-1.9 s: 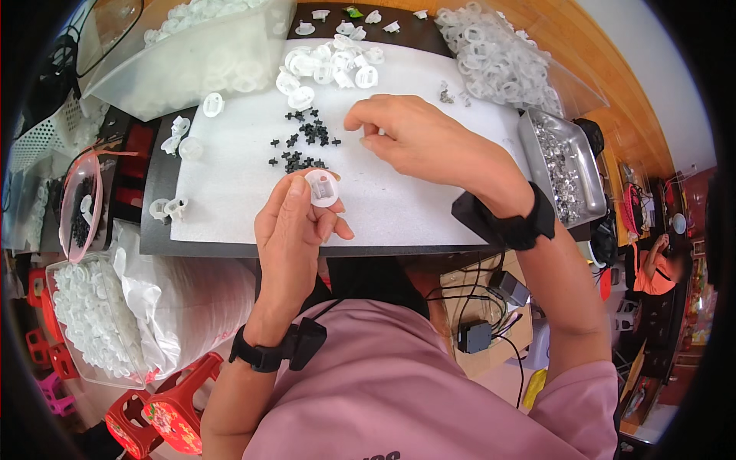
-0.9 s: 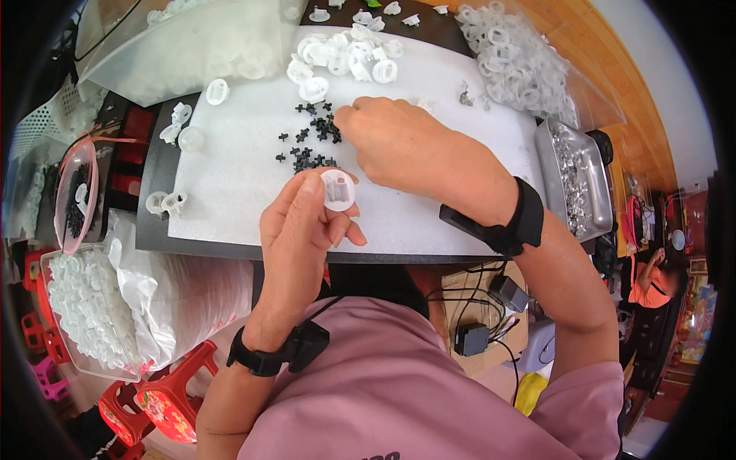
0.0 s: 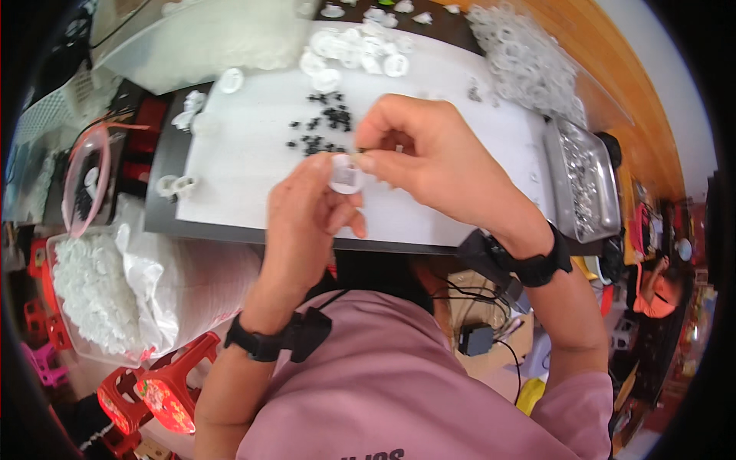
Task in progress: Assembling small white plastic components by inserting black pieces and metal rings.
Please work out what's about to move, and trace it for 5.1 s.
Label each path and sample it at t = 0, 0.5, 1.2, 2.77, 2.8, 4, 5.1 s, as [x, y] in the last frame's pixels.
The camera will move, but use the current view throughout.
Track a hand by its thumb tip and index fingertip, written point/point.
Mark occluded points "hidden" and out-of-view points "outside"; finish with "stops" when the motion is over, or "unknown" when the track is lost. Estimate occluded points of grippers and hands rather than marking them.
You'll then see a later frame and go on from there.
round white plastic housing: [345, 175] [366, 178] [352, 180] [354, 185] [356, 185] [355, 179] [355, 174]
small black plastic insert: [360, 151] [358, 154] [355, 160] [348, 157] [349, 157] [348, 173] hidden
left hand: [320, 155]/[354, 166] [345, 160]/[374, 175] [327, 148]/[366, 179] [332, 146]/[356, 180] [334, 148]/[357, 181] [326, 142]/[362, 179] [328, 146]/[364, 172]
right hand: [363, 162]/[365, 157] [380, 157]/[385, 155] [366, 154]/[367, 158] [354, 170]/[355, 150] [354, 170]/[355, 148] [374, 152]/[361, 148] [352, 174]/[356, 172]

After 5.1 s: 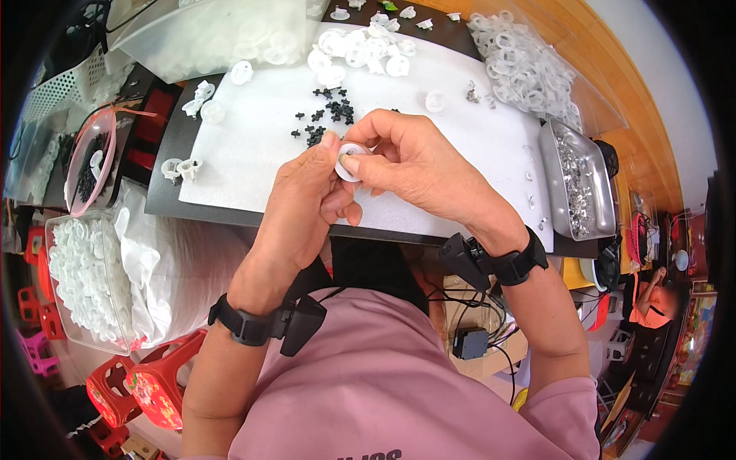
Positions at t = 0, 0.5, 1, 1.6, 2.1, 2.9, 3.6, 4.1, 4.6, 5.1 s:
right hand: [348, 159]/[352, 160] [350, 162]/[356, 163] [352, 166]/[362, 165] [361, 163]/[362, 162] [361, 158]/[366, 154] [358, 149]/[363, 148] [356, 153]/[361, 151] [356, 163]/[363, 159] [366, 131]/[369, 122] [332, 140]/[344, 149]

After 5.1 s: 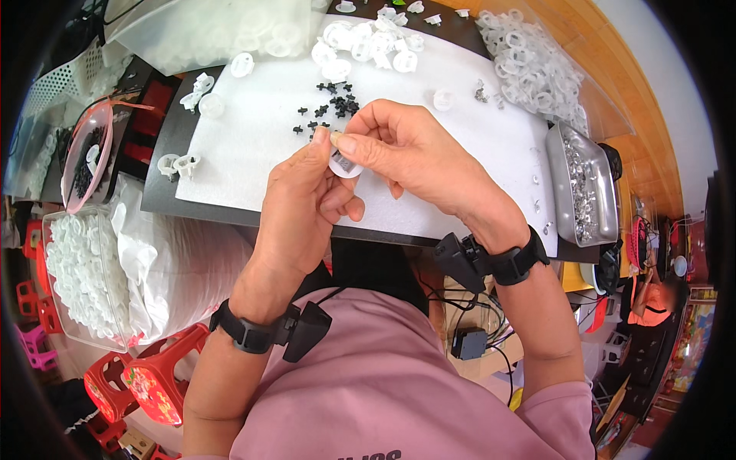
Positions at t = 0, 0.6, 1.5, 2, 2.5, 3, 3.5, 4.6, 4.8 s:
left hand: [316, 128]/[353, 158] [316, 127]/[353, 161] [316, 129]/[352, 157] [320, 129]/[358, 148] [328, 127]/[366, 153] [325, 126]/[362, 150] [317, 130]/[355, 162] [328, 132]/[363, 135] [328, 137]/[359, 136]
right hand: [337, 138]/[349, 147] [336, 145]/[346, 159] [335, 145]/[346, 161] [355, 153]/[369, 139] [356, 162]/[371, 160] [351, 160]/[367, 154] [340, 142]/[349, 152] [362, 155]/[364, 151] [359, 154]/[360, 152]

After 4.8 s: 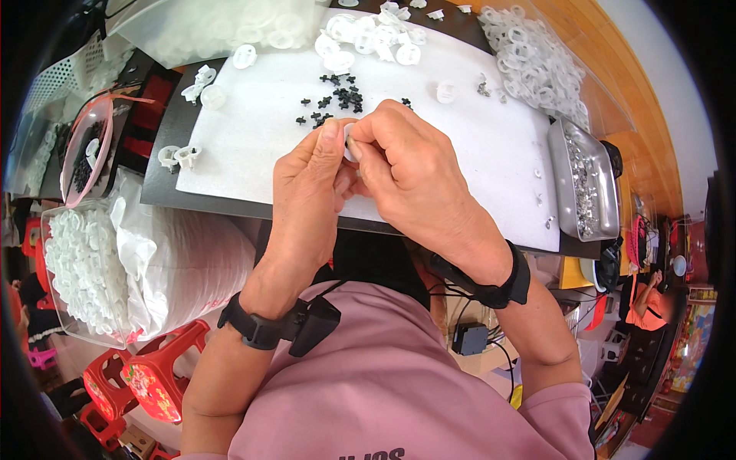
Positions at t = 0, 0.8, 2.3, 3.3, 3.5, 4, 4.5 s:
pink plastic bowl: [87, 149] [87, 149] [87, 149] [109, 152] [109, 148] [112, 151] [102, 169]
dark rod-shaped hand tool: hidden hidden hidden [89, 160] [92, 156] [96, 161] [92, 176]
batch of small black plastic pieces: [84, 164] [84, 164] [84, 164] [109, 158] [109, 154] [114, 157] [104, 177]
left hand: [333, 127]/[364, 126] [340, 126]/[376, 135] [75, 184]/[76, 173] [75, 197]/[78, 194] [78, 194]/[83, 188] [88, 197]/[96, 194] [79, 212]/[90, 215]
right hand: [365, 144]/[366, 141] [365, 149]/[367, 139] [324, 60]/[327, 14] [312, 126]/[312, 97] [317, 133]/[319, 102] [309, 156]/[308, 122] [319, 31]/[335, 34]

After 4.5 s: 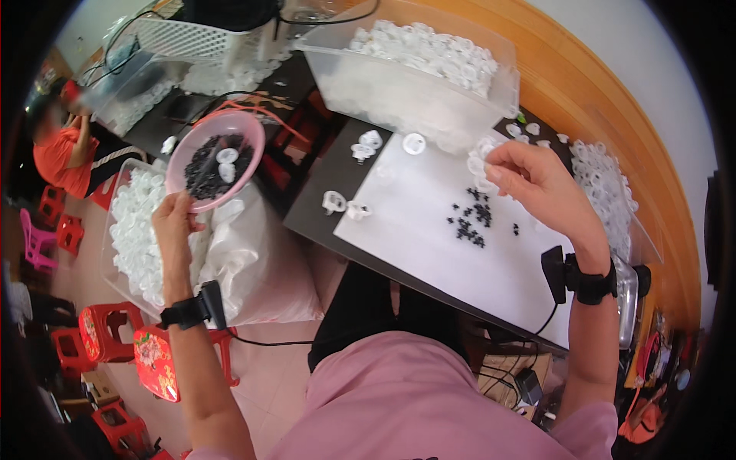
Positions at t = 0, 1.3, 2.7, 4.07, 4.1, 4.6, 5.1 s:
pink plastic bowl: [215, 160] [254, 189] [404, 226] [417, 228] [417, 228] [419, 219] [397, 187]
dark rod-shaped hand tool: [208, 163] [251, 186] [221, 142] hidden hidden hidden hidden
batch of small black plastic pieces: [216, 169] [255, 195] [397, 224] [402, 226] [403, 226] [411, 221] [401, 190]
round white plastic housing: [227, 155] [264, 197] [440, 240] hidden hidden [470, 226] [535, 200]
round white plastic housing: [227, 172] [256, 224] [427, 270] [474, 267] [474, 267] [476, 249] [535, 223]
left hand: [184, 190]/[193, 198] [203, 223]/[215, 243] [203, 172]/[193, 172] [382, 215]/[387, 196] [384, 213]/[389, 195] [394, 200]/[398, 183] [379, 166]/[378, 147]
right hand: [494, 172]/[497, 172] [302, 185]/[311, 188] [494, 246]/[475, 233] [473, 265]/[467, 234] [476, 259]/[469, 232] [493, 233]/[478, 211] [560, 224]/[554, 209]

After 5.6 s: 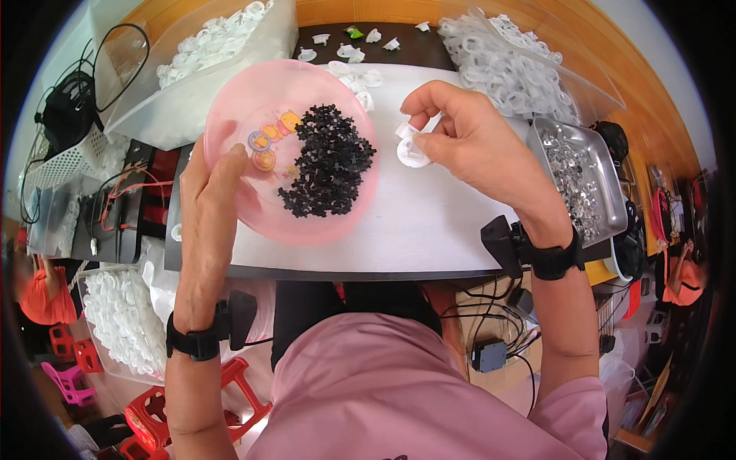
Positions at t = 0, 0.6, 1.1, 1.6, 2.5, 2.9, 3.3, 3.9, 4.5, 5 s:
pink plastic bowl: [292, 152] [302, 124] [279, 111] [182, 121] [111, 219] [112, 221] [107, 224] stops
batch of small black plastic pieces: [328, 162] [346, 152] [339, 164] stops
round white plastic housing: [407, 132] [419, 136] [421, 142] [418, 146] [395, 169] [391, 175] [386, 166] [342, 102] hidden hidden
round white plastic housing: [414, 152] [424, 154] [426, 162] [421, 167] [405, 187] [401, 193] [394, 184] [351, 113] [323, 191] [335, 232]
left hand: [235, 147]/[236, 127] [252, 128]/[241, 93] [226, 130]/[218, 87] [115, 179]/[105, 141] [105, 248]/[111, 239] [109, 253]/[115, 249] [101, 276]/[95, 271] [329, 231]/[337, 221] [302, 194]/[328, 173] [313, 224]/[339, 214]
right hand: [429, 140]/[416, 122] [437, 142]/[425, 127] [439, 149]/[430, 136] [436, 157]/[426, 141] [410, 181]/[398, 160] [406, 186]/[394, 165] [410, 170]/[396, 156] [353, 99]/[353, 93] [335, 174]/[342, 174] [348, 226]/[366, 239]

